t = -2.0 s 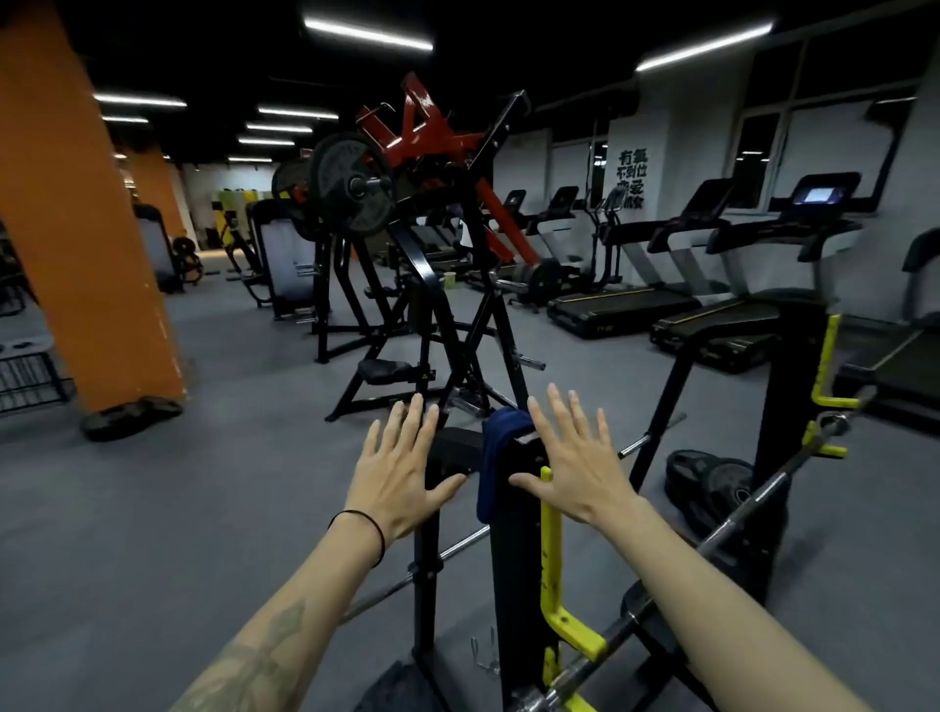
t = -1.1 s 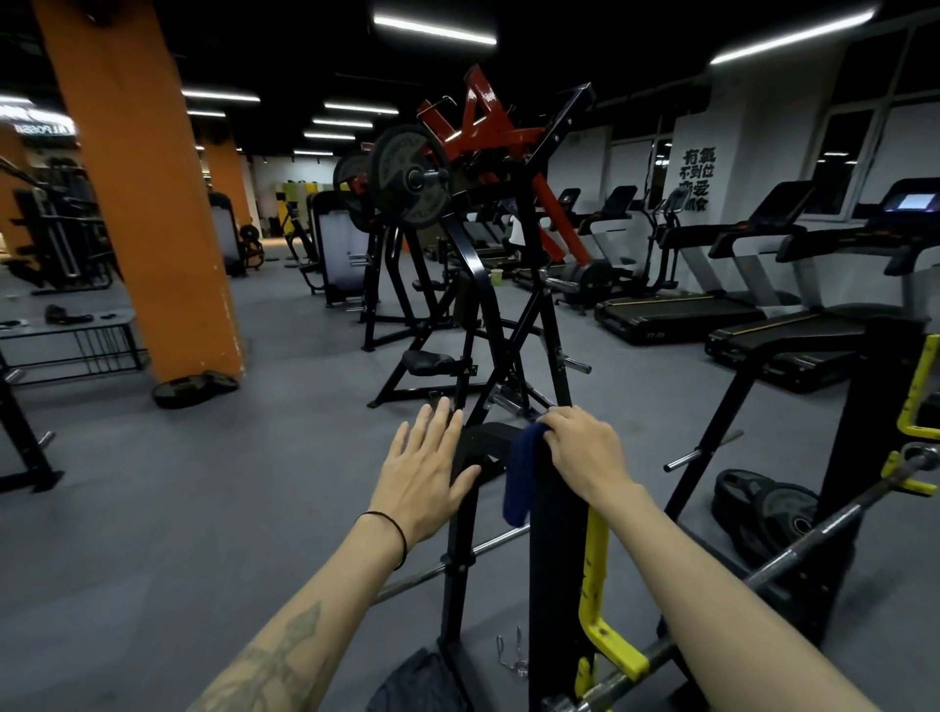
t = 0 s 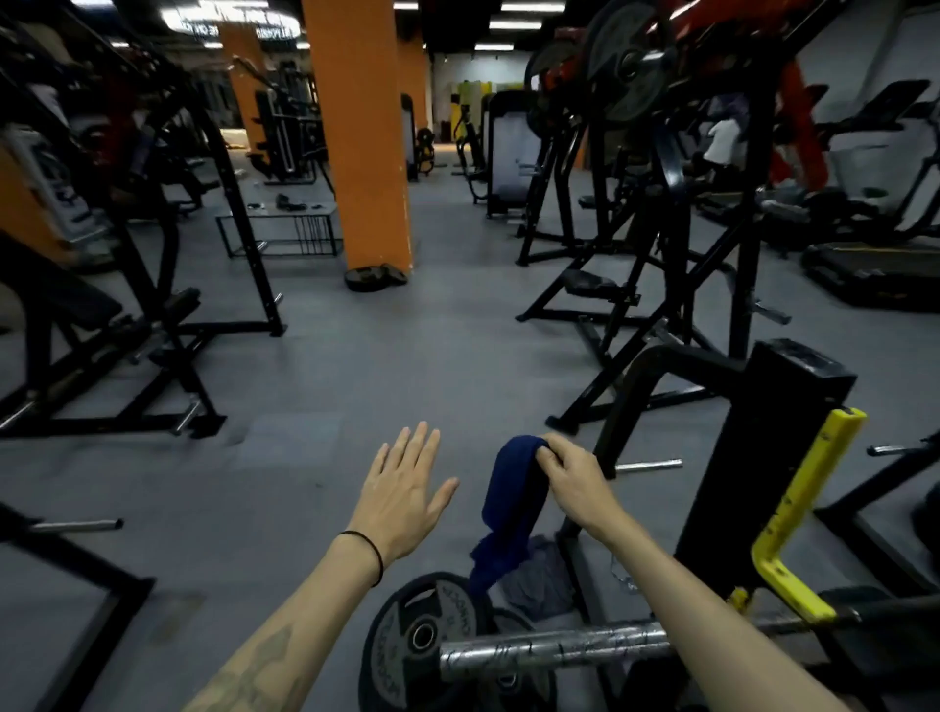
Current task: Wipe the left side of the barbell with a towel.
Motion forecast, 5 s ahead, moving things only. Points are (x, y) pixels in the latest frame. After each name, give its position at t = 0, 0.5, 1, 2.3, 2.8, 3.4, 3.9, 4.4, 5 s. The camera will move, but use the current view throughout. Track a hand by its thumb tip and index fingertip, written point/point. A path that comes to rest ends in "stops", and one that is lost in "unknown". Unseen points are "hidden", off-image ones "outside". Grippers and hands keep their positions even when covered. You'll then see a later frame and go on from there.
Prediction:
blue towel: (510, 506) (461, 620) (457, 644) (476, 656) (504, 663) (516, 662) (522, 659) (506, 659) (504, 657)
left hand: (455, 478)/(433, 425) (431, 602)/(413, 554) (428, 689)/(415, 640) outside/(421, 644) (435, 703)/(433, 632) (443, 703)/(442, 637) (451, 666)/(446, 648) (429, 651)/(438, 659) (432, 665)/(436, 653)
right hand: (541, 447)/(526, 457) (481, 597)/(457, 577) outside/(441, 670) outside/(443, 655) outside/(464, 647) outside/(505, 634) outside/(474, 635) outside/(453, 646) outside/(487, 636)

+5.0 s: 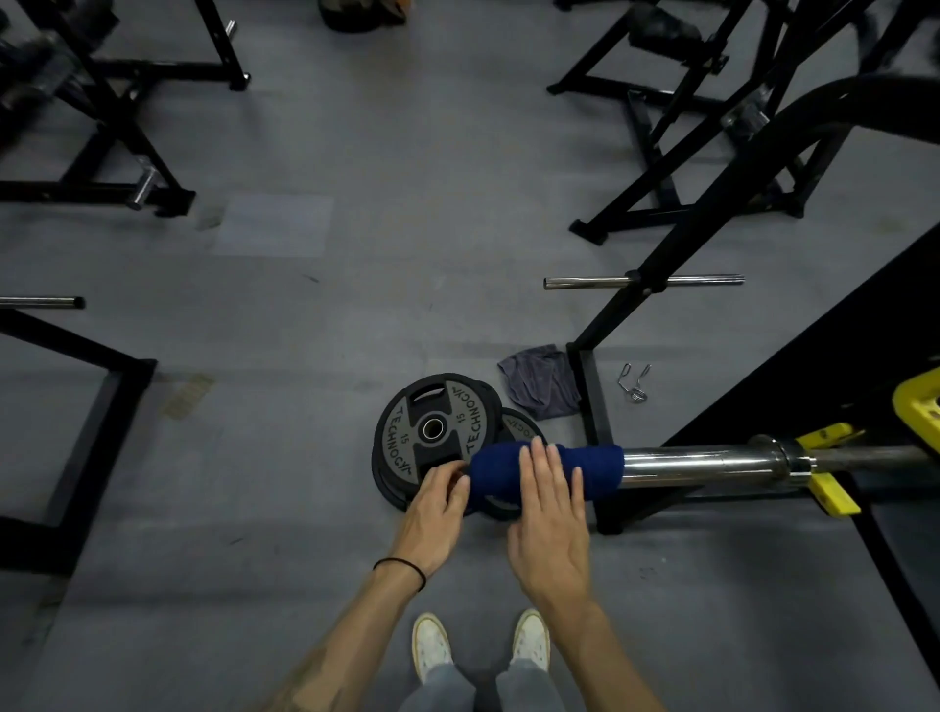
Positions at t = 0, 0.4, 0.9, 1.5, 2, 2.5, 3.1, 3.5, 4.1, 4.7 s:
blue towel: (546, 471) (540, 477) (546, 477) (555, 471) (558, 473) (557, 472) (565, 474) (562, 472) (569, 472) (571, 473)
left hand: (464, 475)/(467, 462) (461, 474)/(470, 447) (471, 492)/(476, 450) (469, 481)/(480, 462) (472, 475)/(476, 449) (480, 466)/(484, 444) (492, 465)/(495, 452) (489, 463)/(491, 437) (491, 493)/(493, 443) (488, 505)/(491, 440)
right hand: (518, 534)/(529, 451) (514, 532)/(536, 450) (489, 539)/(488, 466) (528, 551)/(535, 467) (497, 558)/(505, 468) (548, 549)/(555, 458) (524, 557)/(518, 473) (551, 538)/(552, 456) (557, 540)/(550, 461) (544, 540)/(532, 464)

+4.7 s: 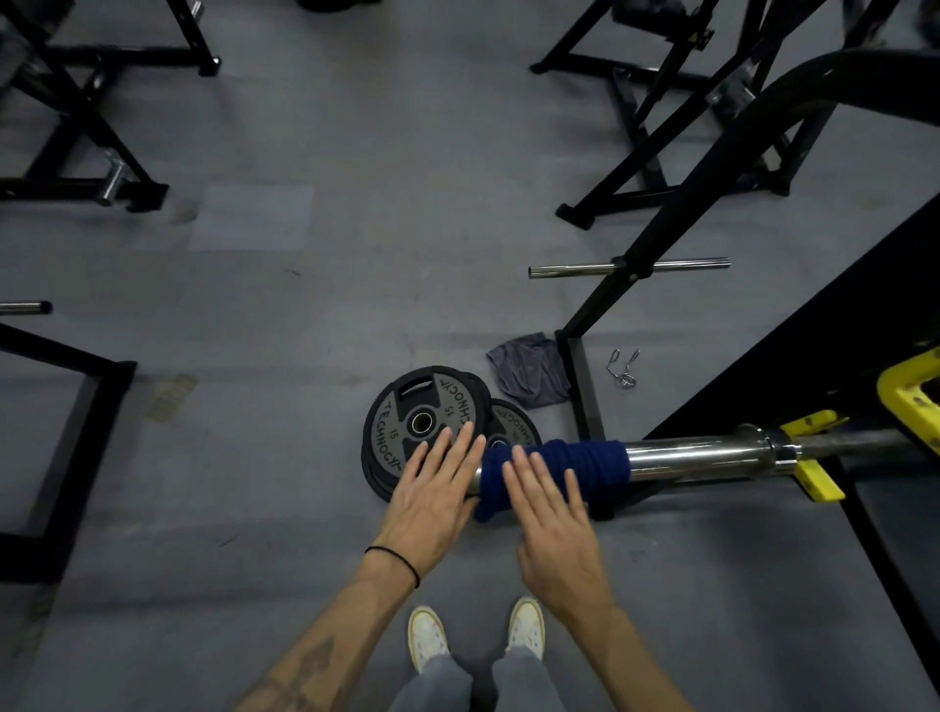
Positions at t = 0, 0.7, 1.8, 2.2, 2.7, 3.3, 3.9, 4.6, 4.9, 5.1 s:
blue towel: (557, 470) (554, 470) (567, 472) (563, 469) (565, 471) (566, 470) (569, 470) (571, 469) (572, 470) (582, 469)
left hand: (474, 505)/(475, 440) (453, 498)/(466, 428) (483, 499)/(484, 426) (469, 488)/(482, 422) (478, 487)/(480, 409) (479, 485)/(484, 416) (475, 487)/(486, 419) (486, 483)/(487, 410) (498, 483)/(489, 402) (494, 493)/(485, 420)
right hand: (531, 538)/(517, 463) (534, 545)/(526, 464) (522, 551)/(527, 466) (518, 558)/(510, 477) (555, 538)/(563, 451) (554, 540)/(549, 462) (537, 553)/(524, 471) (531, 543)/(526, 461) (537, 538)/(524, 462) (529, 539)/(544, 459)

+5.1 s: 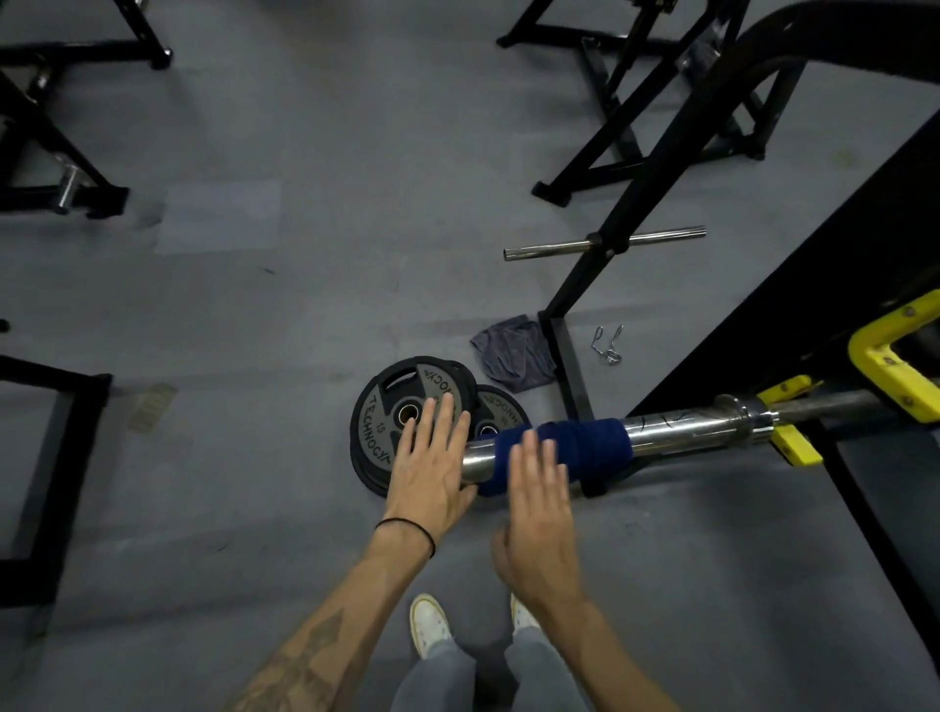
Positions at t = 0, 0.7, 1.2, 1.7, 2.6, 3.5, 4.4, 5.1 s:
blue towel: (561, 452) (564, 450) (573, 448) (563, 452) (578, 449) (583, 450) (594, 448) (595, 449)
left hand: (476, 483)/(461, 410) (490, 478)/(457, 422) (497, 465)/(470, 418) (490, 427)/(464, 391) (505, 442)/(478, 406) (505, 428)/(478, 400) stops
right hand: (513, 526)/(522, 446) (525, 522)/(538, 441) (505, 536)/(520, 446) (568, 515)/(563, 432) (544, 534)/(533, 450) (584, 510)/(577, 431) (543, 530)/(543, 444) (544, 528)/(545, 443)

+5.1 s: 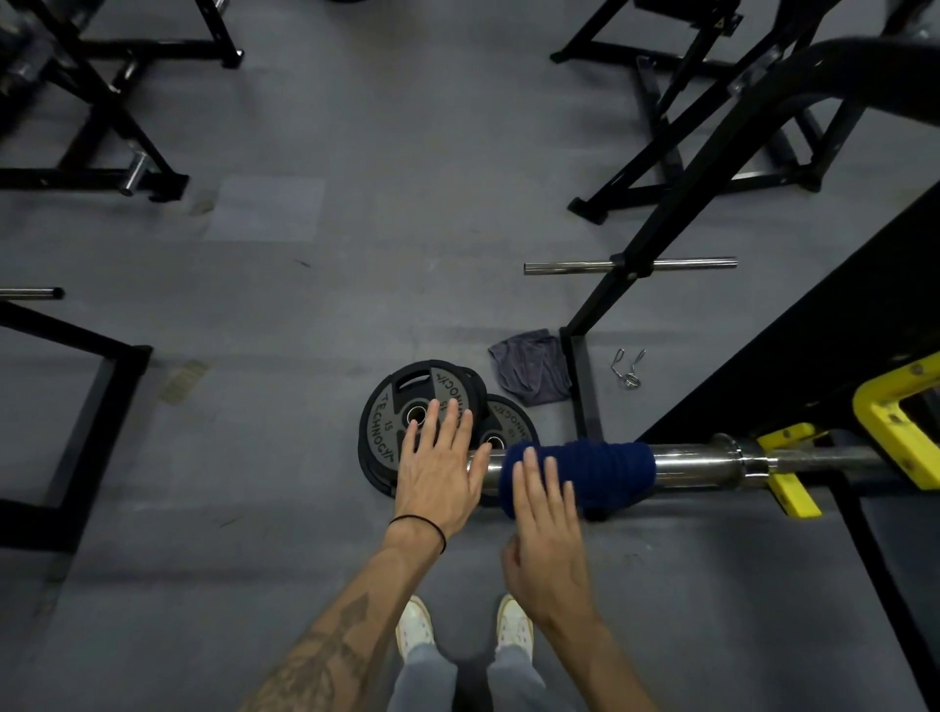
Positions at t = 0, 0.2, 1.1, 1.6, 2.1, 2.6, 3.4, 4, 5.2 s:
blue towel: (579, 474) (584, 469) (585, 472) (590, 470) (586, 467) (592, 472) (588, 467) (598, 469) (597, 468)
left hand: (485, 444)/(466, 406) (487, 442)/(466, 408) (507, 444)/(487, 419) (507, 444)/(487, 416) (507, 446)/(487, 414) (506, 447)/(486, 417) (509, 425)/(486, 394) (522, 440)/(501, 407) (516, 418)/(495, 392)
right hand: (519, 546)/(527, 461) (564, 534)/(590, 457) (564, 537)/(566, 456) (529, 538)/(543, 460) (585, 534)/(603, 455) (533, 540)/(540, 459) (583, 525)/(605, 450) (581, 535)/(595, 455) (598, 531)/(605, 451)

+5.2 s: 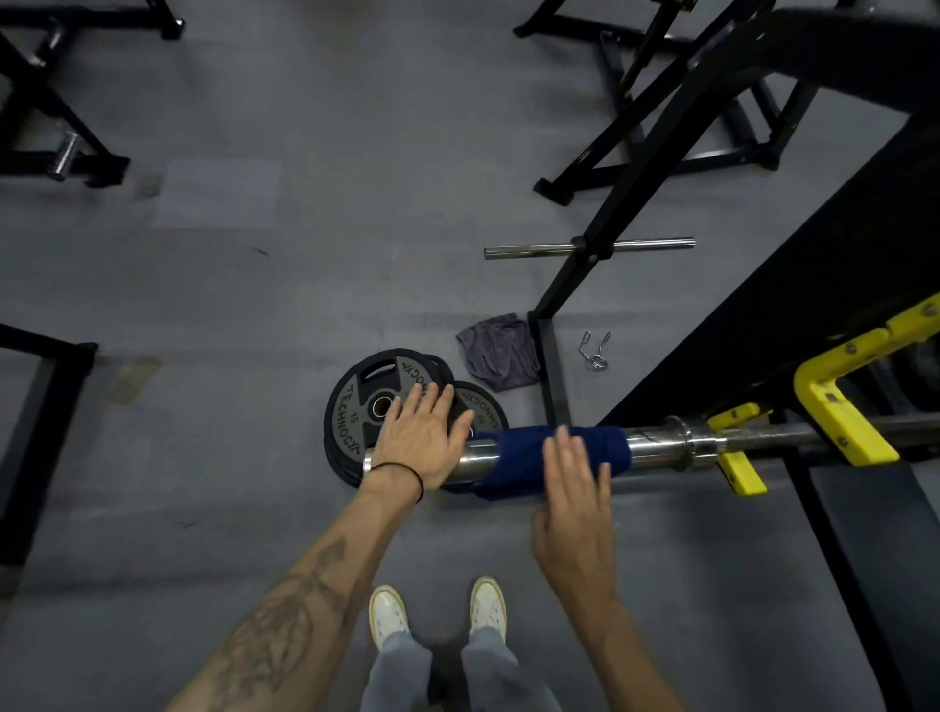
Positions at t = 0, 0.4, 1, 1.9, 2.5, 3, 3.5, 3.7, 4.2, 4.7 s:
blue towel: (551, 457) (568, 460) (562, 456) (558, 457) (563, 457) (569, 458) (572, 458) (570, 459) (574, 456) (589, 455)
left hand: (466, 410)/(448, 384) (481, 436)/(464, 409) (479, 434)/(463, 416) (483, 420)/(463, 395) (488, 438)/(469, 406) (486, 437)/(467, 410) (483, 436)/(466, 415) (483, 438)/(464, 420) (481, 431)/(462, 418) (476, 429)/(458, 428)
right hand: (552, 519)/(557, 440) (544, 515)/(566, 439) (547, 525)/(553, 442) (550, 508)/(563, 435) (555, 518)/(562, 444) (506, 531)/(516, 453) (568, 514)/(583, 441) (513, 526)/(517, 450) (548, 523)/(539, 448) (563, 509)/(583, 440)

